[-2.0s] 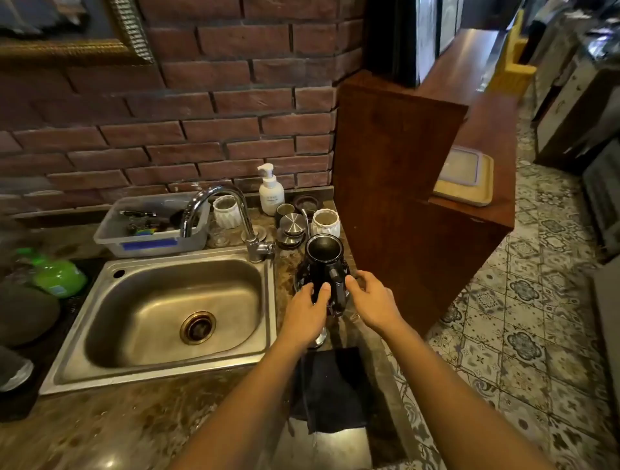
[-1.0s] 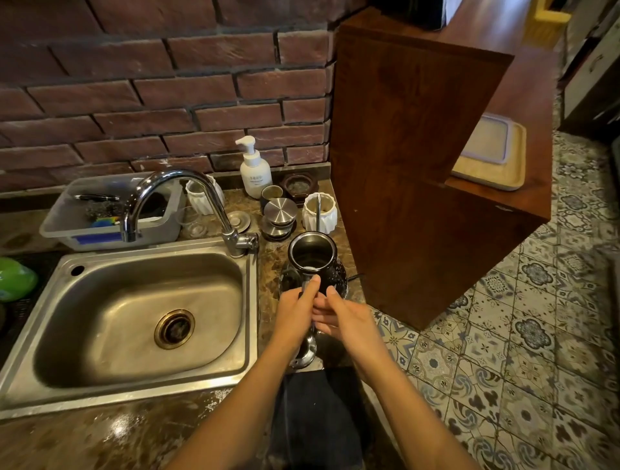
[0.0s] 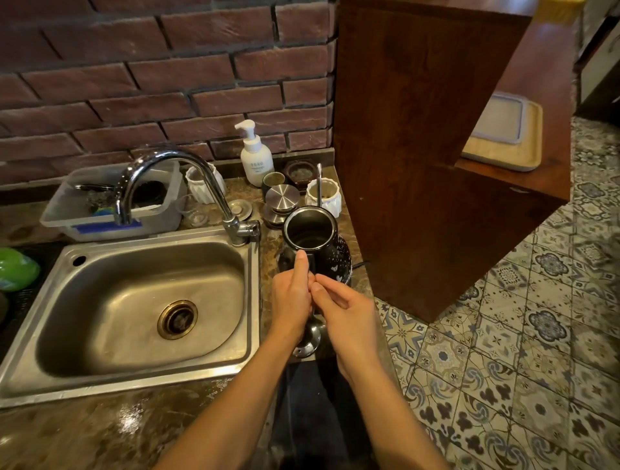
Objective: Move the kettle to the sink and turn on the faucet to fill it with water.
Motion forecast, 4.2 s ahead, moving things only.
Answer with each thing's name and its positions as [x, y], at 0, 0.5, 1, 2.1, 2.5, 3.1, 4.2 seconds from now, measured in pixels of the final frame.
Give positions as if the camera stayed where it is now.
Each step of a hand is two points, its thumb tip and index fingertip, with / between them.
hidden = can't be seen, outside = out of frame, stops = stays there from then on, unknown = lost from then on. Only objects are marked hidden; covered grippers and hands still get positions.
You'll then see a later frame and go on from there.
black gooseneck kettle: [314, 247] [266, 257] [89, 335] outside [32, 337] [84, 290] [125, 271]
chrome faucet handle: [252, 231] [252, 231] [252, 231] [252, 231] [252, 231] [256, 228] [269, 229]
left hand: [304, 252]/[313, 293] [256, 267]/[263, 319] [87, 353]/[97, 430] outside outside/[34, 389] [83, 294]/[82, 332] [129, 274]/[130, 300]
right hand: [314, 286]/[316, 273] [269, 310]/[266, 291] [107, 411]/[95, 380] [110, 308]/[110, 283] [202, 255]/[209, 240] [236, 225]/[259, 213] [263, 234]/[265, 226]

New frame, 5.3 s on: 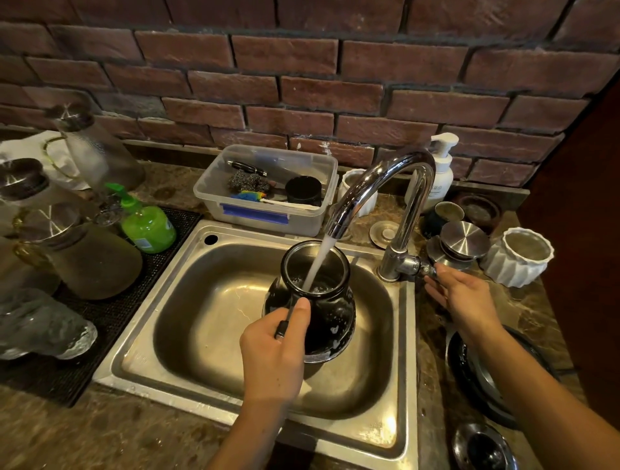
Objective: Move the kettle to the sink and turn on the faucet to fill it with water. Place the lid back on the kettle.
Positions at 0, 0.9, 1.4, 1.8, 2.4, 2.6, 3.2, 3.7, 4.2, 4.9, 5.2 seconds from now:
black gooseneck kettle: [313, 300] [309, 308] [310, 311] [311, 311] [311, 311] [310, 312] [312, 308] [304, 304] [300, 310] [269, 361] [258, 420]
left hand: [308, 298]/[318, 350] [294, 311]/[296, 360] [292, 314]/[297, 359] [292, 311]/[299, 363] [293, 314]/[299, 361] [291, 312]/[298, 361] [295, 304]/[297, 354] [287, 301]/[291, 351] [277, 307]/[282, 359] [225, 383]/[217, 443] [215, 458]/outside
right hand: [439, 267]/[432, 265] [441, 269]/[436, 265] [441, 270]/[434, 266] [440, 270]/[434, 267] [442, 271]/[436, 267] [441, 272]/[436, 267] [438, 275]/[433, 269] [429, 271]/[412, 280] [416, 278]/[438, 273] [317, 309]/[293, 304] [308, 362]/[276, 365]

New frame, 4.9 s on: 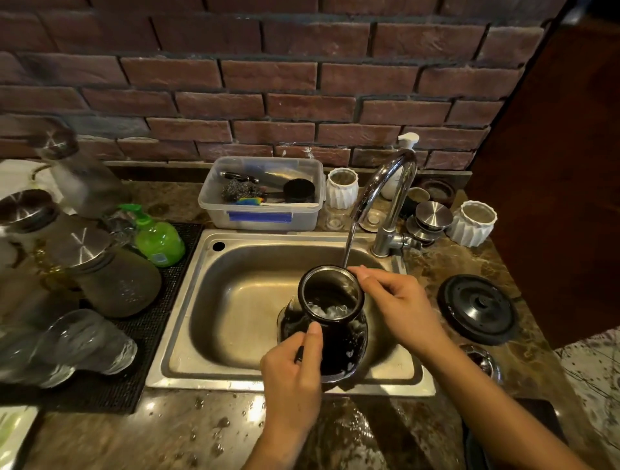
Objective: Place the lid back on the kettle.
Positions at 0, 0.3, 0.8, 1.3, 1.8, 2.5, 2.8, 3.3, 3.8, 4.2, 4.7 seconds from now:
black gooseneck kettle: [326, 321] [330, 361] [336, 431] [338, 457] [337, 459] outside stops
round steel kettle lid: [481, 363] [481, 363] [481, 363] [481, 363] [481, 363] [481, 363] [481, 363] [474, 364] [471, 366] [479, 362] [466, 393]
left hand: [318, 330]/[317, 374] [325, 378]/[329, 430] outside outside outside [392, 405]/[399, 420] [493, 370]/[502, 379] [478, 371]/[473, 361] [472, 368]/[480, 359] [481, 371]/[494, 359] [463, 433]/[466, 401]
right hand: [360, 273]/[345, 271] [364, 309]/[349, 312] [366, 375]/[346, 385] [367, 405]/[347, 408] [368, 410]/[346, 406] [474, 371]/[447, 364] [521, 379]/[506, 372] [498, 373]/[492, 361] [489, 362]/[479, 352] [500, 361]/[489, 342] [488, 404]/[478, 373]

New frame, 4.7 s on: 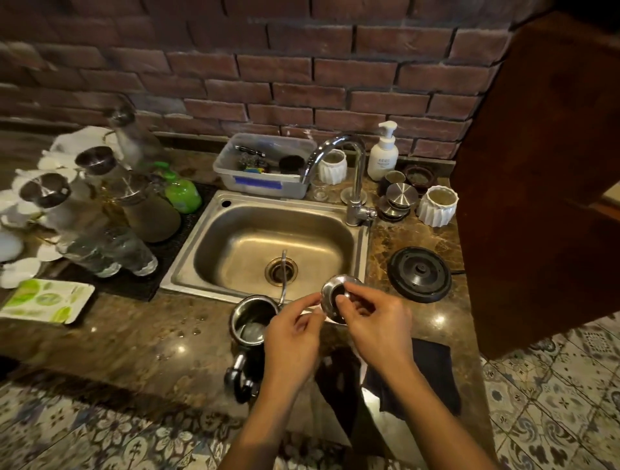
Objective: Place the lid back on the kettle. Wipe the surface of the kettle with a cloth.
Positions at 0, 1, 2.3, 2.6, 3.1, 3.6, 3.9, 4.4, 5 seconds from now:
round steel kettle lid: [340, 298] [244, 318] [252, 315] [252, 314] [254, 316] [261, 320] stops
left hand: [321, 310]/[326, 292] [227, 331]/[234, 317] [239, 335]/[248, 318] [239, 332]/[246, 321] [240, 330]/[246, 321] [246, 336]/[256, 315] [338, 368]/[344, 353] [384, 369]/[370, 354] [399, 361]/[392, 357]
right hand: [342, 298]/[343, 281] [244, 311]/[250, 299] [248, 329]/[252, 301] [246, 327]/[251, 301] [247, 330]/[249, 304] [294, 334]/[297, 307] [366, 347]/[370, 322] [443, 372]/[453, 355] [420, 354]/[422, 358]

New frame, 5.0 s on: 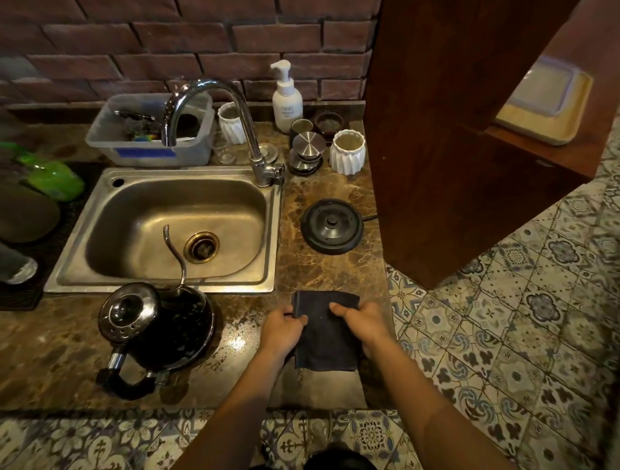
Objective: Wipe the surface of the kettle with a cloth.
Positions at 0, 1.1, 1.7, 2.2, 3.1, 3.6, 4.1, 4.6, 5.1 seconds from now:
dark cloth: [326, 329] [289, 350] [197, 393] [203, 377] [202, 291] [217, 323] [198, 306] [191, 330] [186, 332]
left hand: [309, 317]/[305, 314] [291, 321]/[298, 303] [221, 341]/[232, 317] [105, 316]/[118, 295] [153, 292]/[164, 281] [140, 286]/[162, 283] [131, 285]/[163, 287] [130, 287]/[163, 286] [134, 289]/[159, 273]
right hand: [326, 307]/[333, 309] [352, 284]/[309, 295] [212, 385]/[198, 357] [208, 372]/[191, 365] [211, 297]/[207, 288] [195, 295]/[189, 277] [199, 281]/[177, 275] [198, 327]/[194, 297] [195, 321]/[184, 295]

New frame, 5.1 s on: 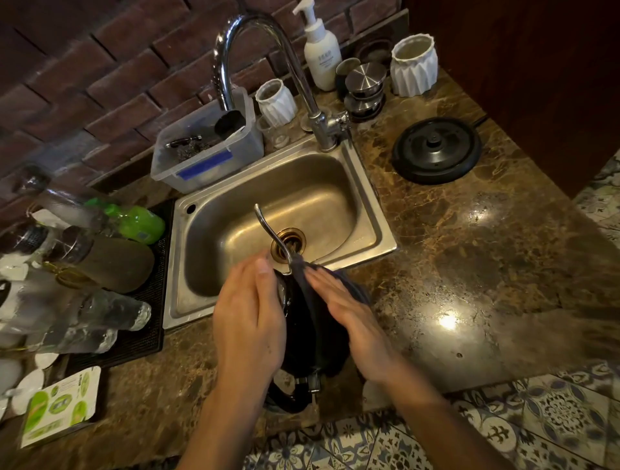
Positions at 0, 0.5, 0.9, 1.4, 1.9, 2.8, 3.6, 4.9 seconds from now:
dark cloth: [325, 315] [313, 303] [344, 321] [310, 295] [329, 317] [327, 316] [320, 300] [353, 398]
left hand: [257, 263]/[273, 246] [253, 262]/[277, 248] [248, 266]/[274, 253] [249, 262]/[278, 256] [246, 264]/[277, 261] [244, 263]/[277, 263] [248, 262]/[276, 259] [192, 337]/[223, 304]
right hand: [331, 298]/[304, 274] [301, 280]/[276, 255] [316, 341]/[318, 299] [315, 273]/[296, 255] [307, 337]/[319, 291] [304, 341]/[316, 294] [299, 342]/[309, 294] [416, 357]/[335, 350]

